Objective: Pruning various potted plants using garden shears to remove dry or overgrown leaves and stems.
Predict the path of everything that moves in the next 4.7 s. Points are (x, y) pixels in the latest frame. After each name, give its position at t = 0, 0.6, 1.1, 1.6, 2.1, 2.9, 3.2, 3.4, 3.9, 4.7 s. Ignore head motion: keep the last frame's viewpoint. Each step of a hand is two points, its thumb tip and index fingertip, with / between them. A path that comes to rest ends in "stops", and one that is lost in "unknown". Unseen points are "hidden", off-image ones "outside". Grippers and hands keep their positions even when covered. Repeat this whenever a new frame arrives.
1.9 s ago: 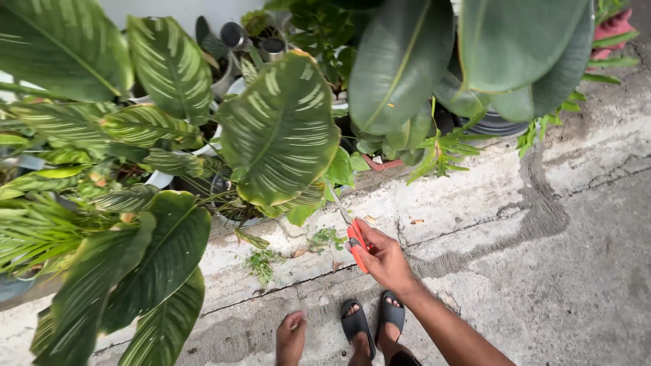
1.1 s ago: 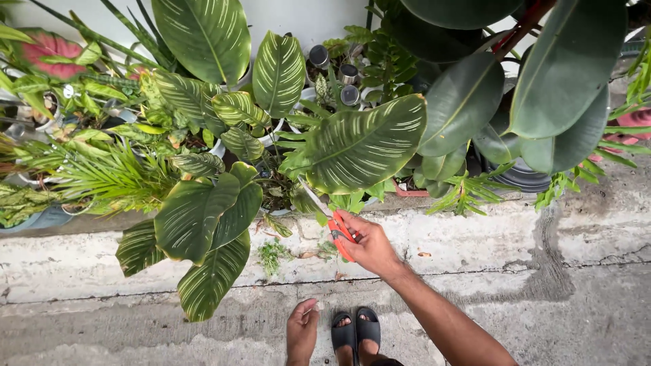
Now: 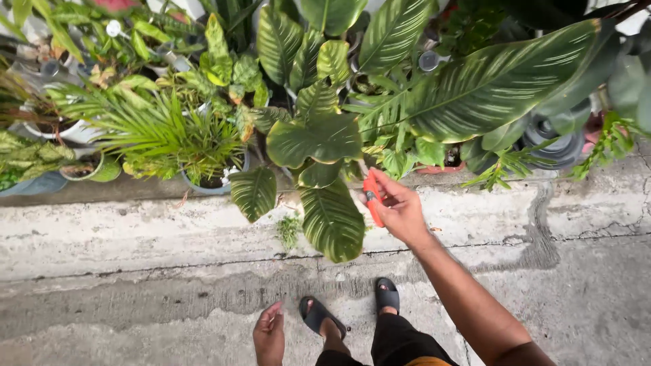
orange-handled garden shears: (370, 189) (355, 216) (246, 247) (285, 230) (195, 247) (205, 173) (211, 139) (220, 126) (238, 120) (233, 132)
left hand: (281, 310)/(280, 302) (269, 336)/(268, 329) (249, 318)/(248, 311) (234, 288)/(234, 280) (223, 279)/(225, 271) (193, 219)/(198, 214) (209, 174)/(214, 170) (219, 152)/(223, 149) (229, 134)/(233, 127) (247, 122)/(249, 122)
right hand: (369, 201)/(370, 171) (344, 223)/(359, 184) (248, 265)/(243, 231) (279, 246)/(285, 218) (198, 270)/(199, 235) (194, 178)/(206, 165) (199, 146)/(212, 144) (208, 130)/(221, 122) (229, 125)/(242, 115) (224, 137)/(231, 129)

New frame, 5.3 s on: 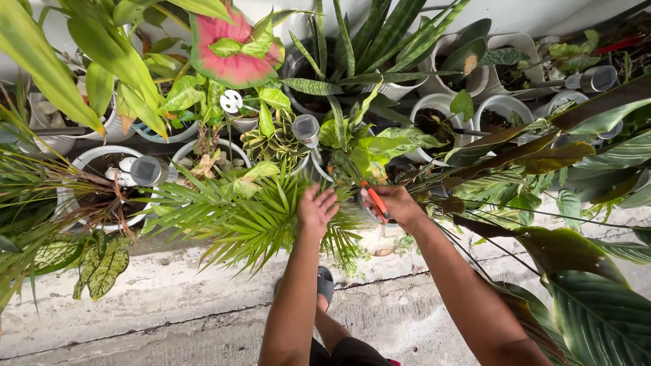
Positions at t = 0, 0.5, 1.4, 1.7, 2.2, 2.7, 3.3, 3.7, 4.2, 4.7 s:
orange-handled garden shears: (370, 194) (366, 212) (355, 221) (353, 217) (354, 211) (358, 212) (399, 254) (424, 233) (402, 212) (393, 211)
left hand: (308, 187)/(326, 186) (328, 176)/(324, 175) (326, 186)/(324, 188) (327, 189)/(326, 188) (330, 189)/(330, 189) (340, 205)/(341, 208) (378, 236)/(375, 234) (387, 183)/(383, 183) (358, 184)/(362, 185) (362, 190)/(365, 192)
right hand: (363, 192)/(363, 190) (358, 211)/(362, 221) (343, 220)/(348, 230) (343, 215)/(352, 229) (344, 204)/(352, 222) (347, 206)/(353, 219) (388, 256)/(391, 244) (417, 227)/(417, 244) (394, 207)/(399, 223) (384, 210)/(389, 223)

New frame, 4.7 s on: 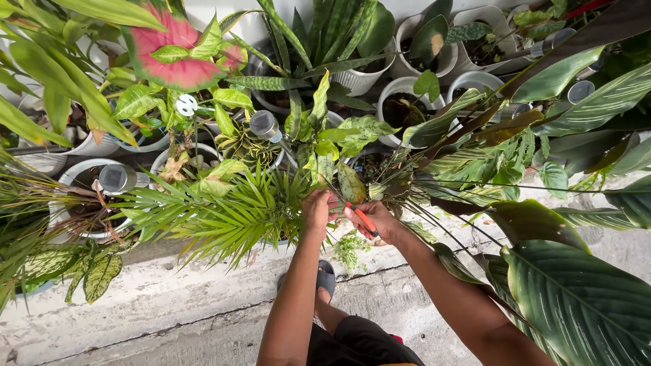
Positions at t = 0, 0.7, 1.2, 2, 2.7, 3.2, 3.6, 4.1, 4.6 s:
orange-handled garden shears: (355, 211) (361, 211) (369, 211) (357, 201) (389, 240) (383, 246) (359, 255) (361, 232) (363, 226)
left hand: (327, 191)/(331, 193) (326, 179)/(326, 181) (335, 166)/(332, 167) (329, 178)/(330, 181) (369, 249)/(377, 241) (344, 193)/(343, 194) (346, 188)/(345, 188) (351, 187)/(349, 189) (354, 191)/(353, 191)
right hand: (345, 211)/(353, 223) (351, 207)/(354, 221) (364, 205)/(367, 224) (346, 205)/(348, 203) (377, 242)/(378, 243) (372, 244)/(375, 235) (349, 251)/(346, 247) (355, 223)/(348, 232) (355, 216)/(352, 236)

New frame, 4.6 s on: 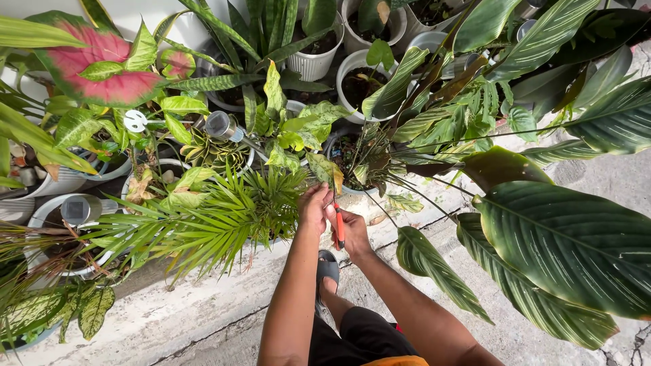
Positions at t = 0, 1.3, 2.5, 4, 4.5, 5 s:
orange-handled garden shears: (338, 217) (338, 211) (318, 241) (240, 241) (234, 248) (240, 246)
left hand: (326, 184)/(326, 184) (323, 168)/(322, 171) (299, 235)/(302, 231) (180, 215)/(163, 203) (183, 226)/(160, 209) (183, 231)/(155, 212)
right hand: (329, 208)/(329, 228) (330, 203)/(330, 222) (307, 249)/(312, 227) (229, 263)/(244, 230) (222, 274)/(237, 228) (231, 267)/(239, 240)

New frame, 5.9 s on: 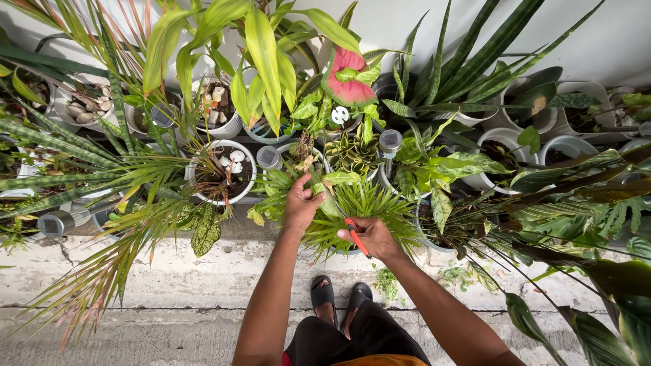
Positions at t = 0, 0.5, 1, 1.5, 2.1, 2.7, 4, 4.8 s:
orange-handled garden shears: (352, 228) (352, 227) (366, 224) (365, 224) (359, 213) (356, 211) (374, 216) (387, 214)
left hand: (325, 194)/(309, 173) (324, 194)/(312, 174) (318, 193)/(314, 175) (316, 191)/(312, 175) (315, 193)/(314, 178) (333, 194)/(332, 190) (336, 208)/(339, 205) (371, 220)/(370, 207)
right hand: (340, 234)/(345, 232) (341, 233)/(347, 235) (356, 223)/(356, 225) (355, 220)/(357, 229) (350, 217)/(351, 216) (347, 215)/(348, 212) (366, 219)/(367, 219) (377, 224)/(376, 205)

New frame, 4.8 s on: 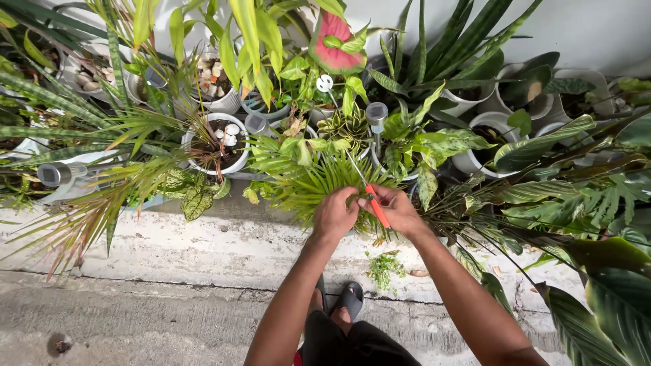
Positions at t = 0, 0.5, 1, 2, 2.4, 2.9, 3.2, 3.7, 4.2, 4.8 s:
orange-handled garden shears: (371, 195) (336, 183) (334, 182) (306, 164) (321, 175) (321, 207) (322, 207) (317, 214) (303, 221) (256, 231)
small withered leaf: hidden hidden (300, 125) (276, 154) (306, 209) (296, 233) (289, 248) (279, 272) stops
left hand: (356, 202)/(355, 189) (283, 143)/(278, 120) (292, 124)/(293, 123) (274, 147)/(277, 152) (309, 202)/(308, 208) (277, 236)/(266, 219) (270, 235)/(261, 221) (258, 247)/(247, 231) (240, 263)/(231, 247) (111, 245)/(84, 236)
right hand: (360, 204)/(361, 187) (327, 190)/(331, 178) (324, 187)/(328, 176) (293, 162)/(308, 177) (313, 175)/(310, 177) (313, 218)/(312, 199) (313, 219)/(314, 197) (306, 225)/(309, 201) (291, 231)/(296, 205) (249, 244)/(248, 220)

